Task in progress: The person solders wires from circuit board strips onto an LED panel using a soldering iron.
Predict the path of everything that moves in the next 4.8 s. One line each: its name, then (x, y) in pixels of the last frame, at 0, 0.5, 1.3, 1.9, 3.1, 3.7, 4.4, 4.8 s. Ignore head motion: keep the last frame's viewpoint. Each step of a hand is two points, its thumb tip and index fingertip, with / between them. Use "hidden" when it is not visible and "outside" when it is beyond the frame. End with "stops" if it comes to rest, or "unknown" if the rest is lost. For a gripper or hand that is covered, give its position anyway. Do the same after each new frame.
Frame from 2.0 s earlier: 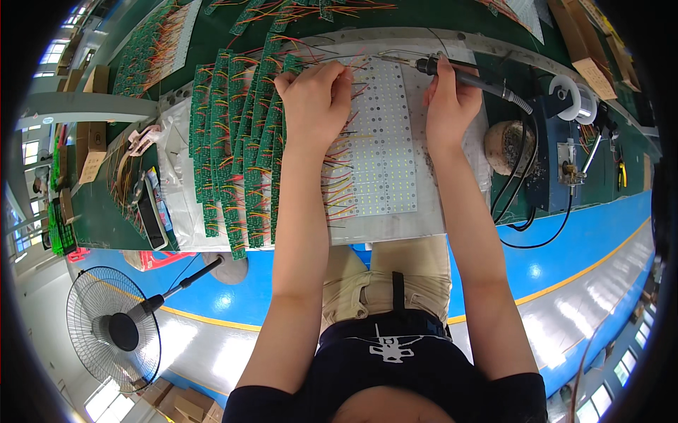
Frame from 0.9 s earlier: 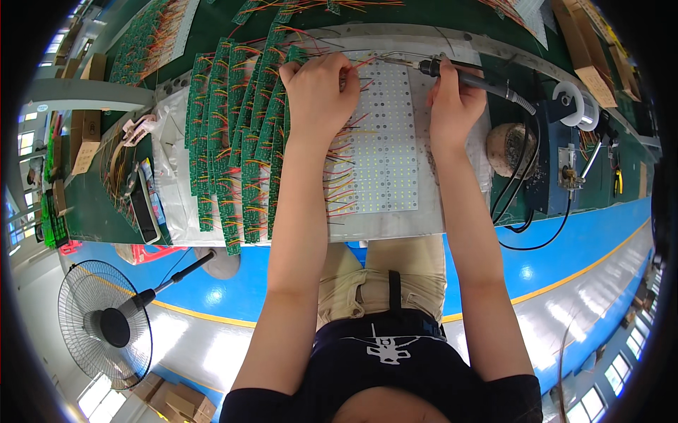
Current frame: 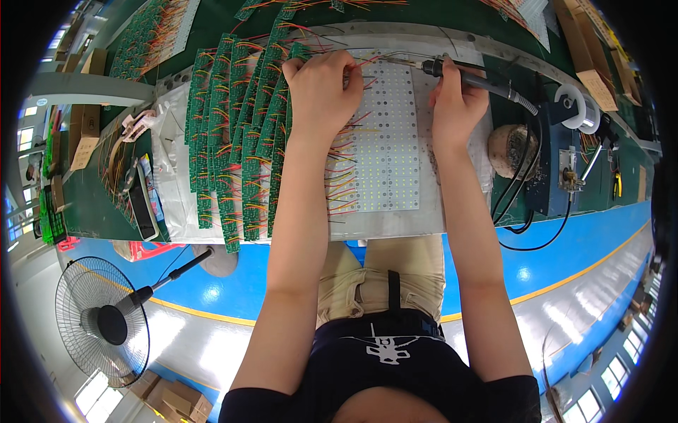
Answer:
red and yellow wire pair: hidden hidden (357, 50) (365, 63) stops
left hand: (356, 69)/(351, 70) (355, 69)/(351, 71) (346, 60)/(350, 54) (352, 69)/(351, 67) stops
right hand: (446, 61)/(445, 67) (446, 62)/(447, 68) (461, 62)/(460, 71) (461, 67)/(461, 74) (451, 66)/(450, 75) stops

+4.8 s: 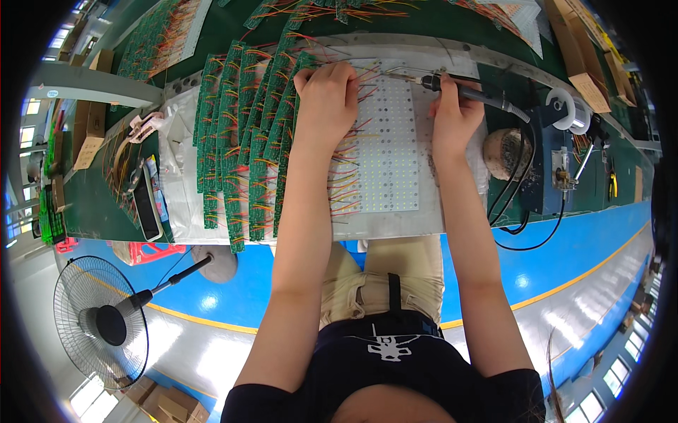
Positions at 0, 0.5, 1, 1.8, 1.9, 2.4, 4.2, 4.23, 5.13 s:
thin lead wire: hidden hidden hidden hidden (306, 91) (310, 95) (373, 76) stops
left hand: (353, 81)/(354, 80) (348, 68)/(344, 66) (294, 98)/(287, 101) (288, 88)/(286, 83) (293, 95)/(294, 86) (299, 98)/(299, 88) (362, 77)/(354, 81) stops

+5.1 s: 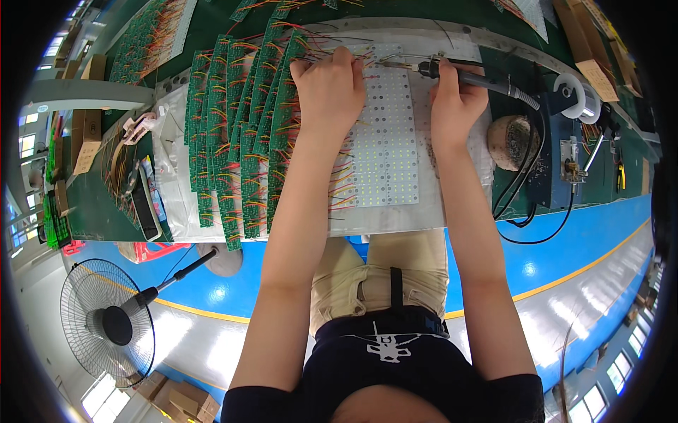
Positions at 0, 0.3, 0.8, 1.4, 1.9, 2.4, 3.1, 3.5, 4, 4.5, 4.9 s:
left hand: (358, 62)/(349, 67) (357, 61)/(348, 68) (358, 70)/(351, 65) (359, 74)/(354, 72) (359, 74)/(355, 72) (359, 73)/(355, 73) (360, 71)/(346, 59) (285, 84)/(277, 90) (277, 74)/(268, 76) (276, 94)/(268, 89) (286, 112)/(286, 100)

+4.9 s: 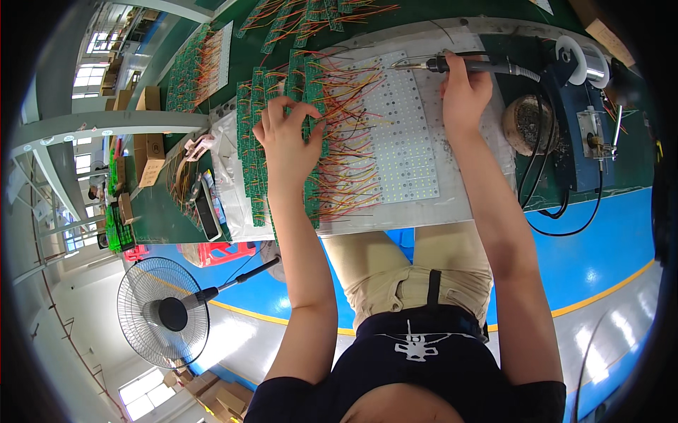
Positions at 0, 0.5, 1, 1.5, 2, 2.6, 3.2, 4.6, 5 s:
soldering iron: (464, 65) (464, 64) (465, 64) (467, 66) (468, 67) (467, 71) (467, 71) (471, 62) (474, 75)
red lead wire: hidden (343, 117) (373, 108) (373, 95) (372, 81) (380, 83) (380, 84) (380, 85) (385, 88)
left hand: (318, 126)/(316, 117) (332, 125)/(326, 118) (360, 114)/(357, 107) (366, 99)/(362, 101) (365, 96)/(359, 98) (371, 89)/(367, 89) (371, 88)/(368, 88) (372, 89)/(372, 83) (372, 97)/(374, 95)
right hand: (448, 52)/(453, 59) (448, 54)/(449, 58) (449, 50)/(454, 58) (452, 53)/(454, 60) (453, 55)/(461, 64) (453, 59)/(457, 66) (453, 59)/(456, 68) (457, 51)/(466, 64) (460, 64)/(468, 74)

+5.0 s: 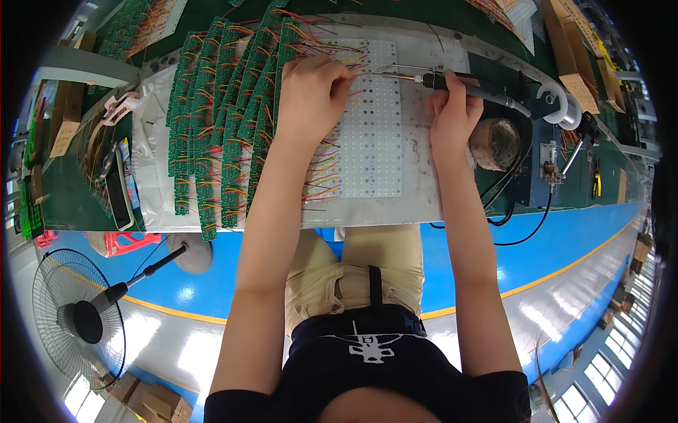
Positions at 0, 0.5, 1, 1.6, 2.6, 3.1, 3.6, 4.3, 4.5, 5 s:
orange-red lead wire: hidden hidden hidden hidden hidden hidden (289, 119) (329, 128) (345, 118) (348, 106)
left hand: (344, 79)/(348, 77) (345, 81)/(349, 79) (345, 81)/(347, 79) (346, 81)/(348, 79) (274, 113)/(273, 102) (280, 119)/(278, 111) (276, 123)/(278, 115) (305, 131)/(301, 119) (327, 123)/(322, 115) (332, 114)/(328, 107)
right hand: (449, 72)/(453, 84) (445, 71)/(446, 80) (444, 71)/(447, 82) (448, 72)/(450, 80) (447, 70)/(449, 77) (446, 68)/(446, 75) stops

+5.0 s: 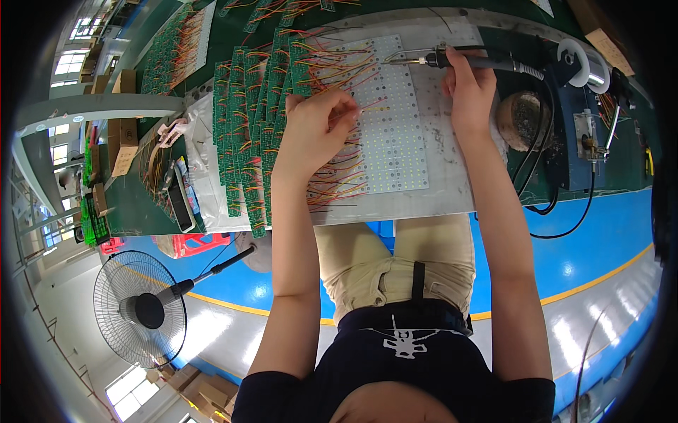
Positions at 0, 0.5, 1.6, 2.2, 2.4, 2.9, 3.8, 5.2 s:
orange-red lead wire: (368, 106) (370, 110) (368, 81) (368, 83) (368, 83) (369, 83) stops
left hand: (353, 116)/(349, 110) (349, 117)/(348, 112) (354, 90)/(351, 91) (352, 90)/(352, 93) (351, 91)/(351, 94) (353, 91)/(352, 92) (361, 96)/(359, 91) (360, 93)/(358, 88)
right hand: (448, 50)/(451, 56) (450, 48)/(452, 55) (448, 51)/(451, 58) (446, 54)/(449, 60) (446, 55)/(447, 61) (445, 56)/(447, 61) (456, 57)/(460, 65) (455, 58)/(459, 68)

